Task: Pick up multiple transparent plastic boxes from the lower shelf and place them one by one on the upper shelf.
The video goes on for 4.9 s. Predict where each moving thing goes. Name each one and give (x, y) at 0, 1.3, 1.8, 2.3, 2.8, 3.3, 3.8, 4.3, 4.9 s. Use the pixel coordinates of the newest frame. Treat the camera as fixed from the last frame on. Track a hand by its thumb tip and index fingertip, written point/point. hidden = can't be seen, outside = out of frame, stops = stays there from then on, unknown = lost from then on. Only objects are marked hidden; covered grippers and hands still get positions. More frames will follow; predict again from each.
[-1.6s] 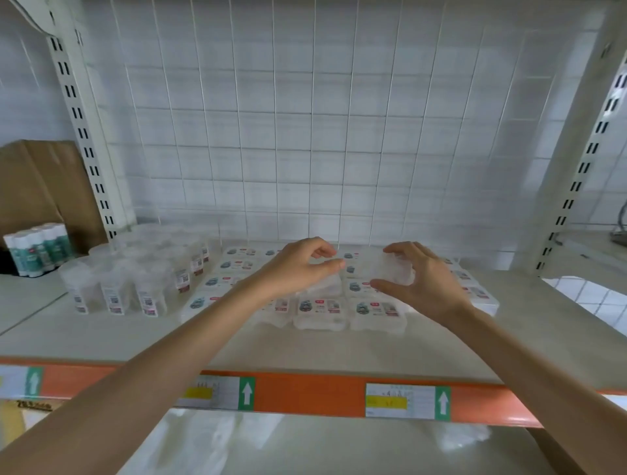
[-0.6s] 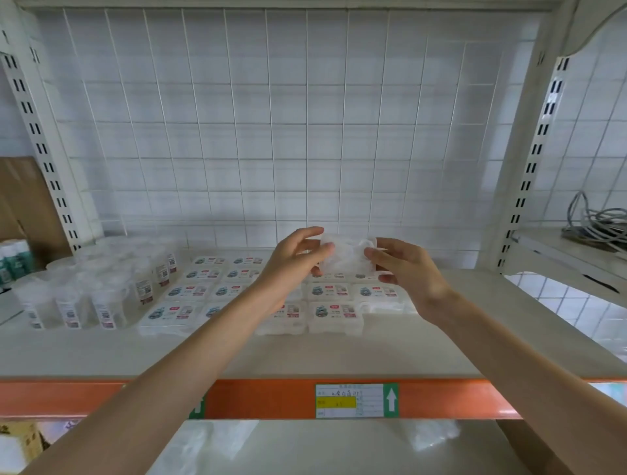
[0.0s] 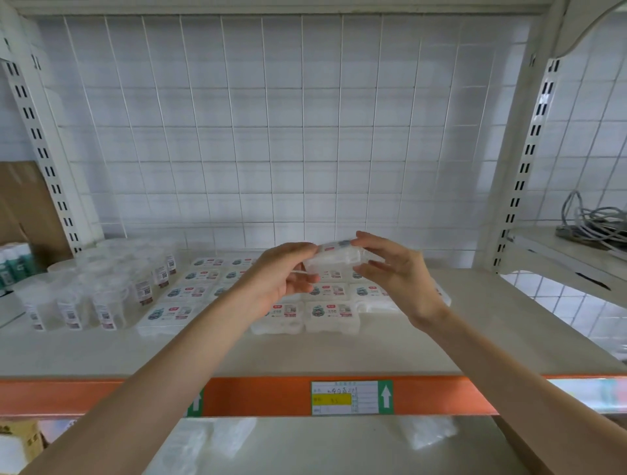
clear plastic floss box: (335, 258) (352, 267) (375, 292) (384, 314) stops
clear plastic floss box: (275, 288) (275, 288) (275, 288) (275, 288) (275, 288) (275, 288) (277, 288) (331, 291) (344, 288)
left hand: (318, 247)/(319, 251) (334, 268)/(340, 257) (345, 289)/(348, 273) (353, 332)/(352, 304) (352, 333)/(350, 304) (350, 315)/(340, 286) (275, 296)/(268, 267) (334, 305)/(327, 262) (319, 264)/(319, 278)
right hand: (354, 267)/(350, 244) (359, 295)/(375, 238) (385, 318)/(390, 288) (392, 336)/(397, 310) (391, 337)/(389, 314) (390, 341)/(389, 314) (376, 305)/(374, 303) (351, 277)/(353, 269) (362, 292)/(357, 265)

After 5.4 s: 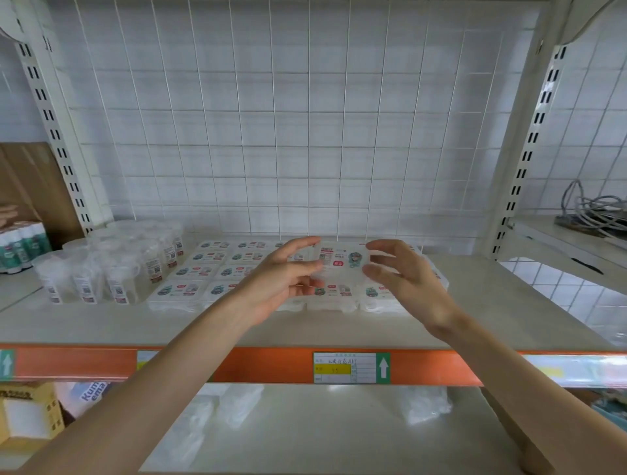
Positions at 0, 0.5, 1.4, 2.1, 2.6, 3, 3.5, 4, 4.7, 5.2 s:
clear plastic floss box: (341, 262) (342, 276) (387, 281) (449, 295) (446, 296) (424, 319) stops
left hand: (324, 268)/(324, 239) (326, 261)/(332, 250) (369, 264)/(370, 254) (402, 312)/(398, 286) (402, 313)/(399, 285) (392, 306)/(373, 270) (334, 354)/(310, 303) outside/(230, 455) (268, 470)/(258, 419) (250, 432)/(241, 394)
right hand: (362, 267)/(363, 248) (359, 273)/(352, 255) (379, 303)/(386, 266) (437, 311)/(440, 284) (434, 311)/(429, 287) (425, 308)/(423, 272) (386, 327)/(385, 284) outside/(321, 429) (333, 464)/(337, 416) (334, 400)/(343, 359)

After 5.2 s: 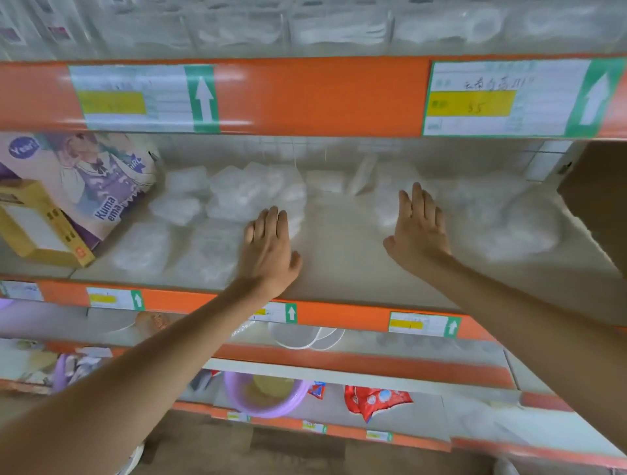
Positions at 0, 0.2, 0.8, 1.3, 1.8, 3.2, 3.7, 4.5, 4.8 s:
clear plastic floss box: (290, 217) (290, 217) (297, 228) (296, 254) (275, 295) outside outside outside outside
clear plastic floss box: (390, 214) (390, 214) (372, 215) (365, 250) (362, 287) outside outside outside outside
left hand: (289, 260)/(276, 222) (283, 250)/(280, 220) (300, 243)/(290, 229) (300, 278)/(284, 251) (281, 319)/(265, 266) outside outside outside outside
right hand: (391, 234)/(407, 188) (395, 223)/(407, 188) (375, 228)/(378, 202) (364, 268)/(375, 235) (354, 311)/(371, 263) outside outside outside outside

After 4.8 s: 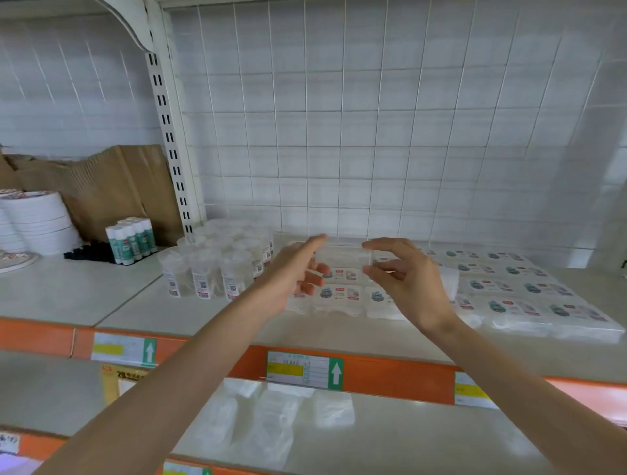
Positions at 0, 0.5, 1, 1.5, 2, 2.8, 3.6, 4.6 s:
clear plastic floss box: (343, 257) (350, 265) (351, 268) (338, 288) (326, 289) (277, 317) (288, 321) (288, 321)
clear plastic floss box: (446, 282) (446, 282) (446, 282) (446, 282) (446, 282) (446, 282) (420, 268) (356, 274)
left hand: (326, 235)/(325, 250) (329, 258)/(338, 236) (343, 263)/(336, 249) (330, 260)/(343, 259) (302, 261)/(312, 261) (256, 297)/(273, 290) (287, 290)/(292, 274) (340, 263)/(342, 252)
right hand: (365, 267)/(363, 247) (371, 252)/(371, 248) (360, 265)/(364, 248) (344, 308)/(344, 279) (333, 309)/(340, 283) (278, 331)/(291, 307) (395, 275)/(399, 256) (363, 278)/(372, 245)

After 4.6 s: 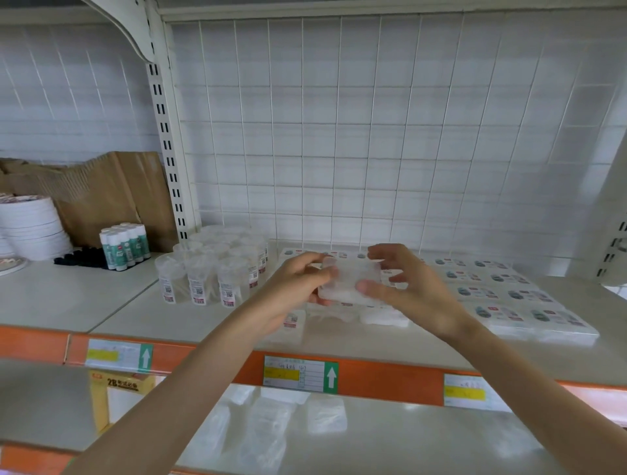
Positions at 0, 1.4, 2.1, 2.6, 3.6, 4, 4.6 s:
clear plastic floss box: (350, 280) (345, 288) (339, 289) (334, 317) (330, 327) stops
left hand: (335, 270)/(337, 260) (326, 265)/(339, 249) (309, 266)/(322, 270) (295, 324)/(300, 300) (294, 321)/(286, 288) (305, 362)/(298, 311) outside/(379, 473)
right hand: (358, 284)/(366, 253) (343, 285)/(340, 258) (339, 318)/(339, 270) (340, 344)/(339, 308) (335, 329)/(343, 309) (367, 369)/(374, 342) outside

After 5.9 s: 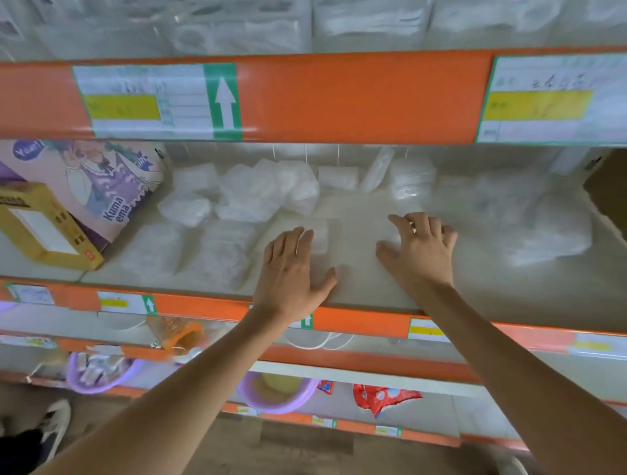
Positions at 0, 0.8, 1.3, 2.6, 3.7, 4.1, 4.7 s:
clear plastic floss box: (309, 236) (324, 253) (318, 264) outside outside hidden hidden
clear plastic floss box: (400, 229) (382, 241) (413, 265) outside outside outside outside
left hand: (331, 269)/(306, 238) (328, 270)/(312, 248) (327, 286)/(312, 247) outside outside outside outside
right hand: (387, 245)/(396, 224) (363, 252)/(394, 231) (383, 278)/(412, 248) outside outside outside outside

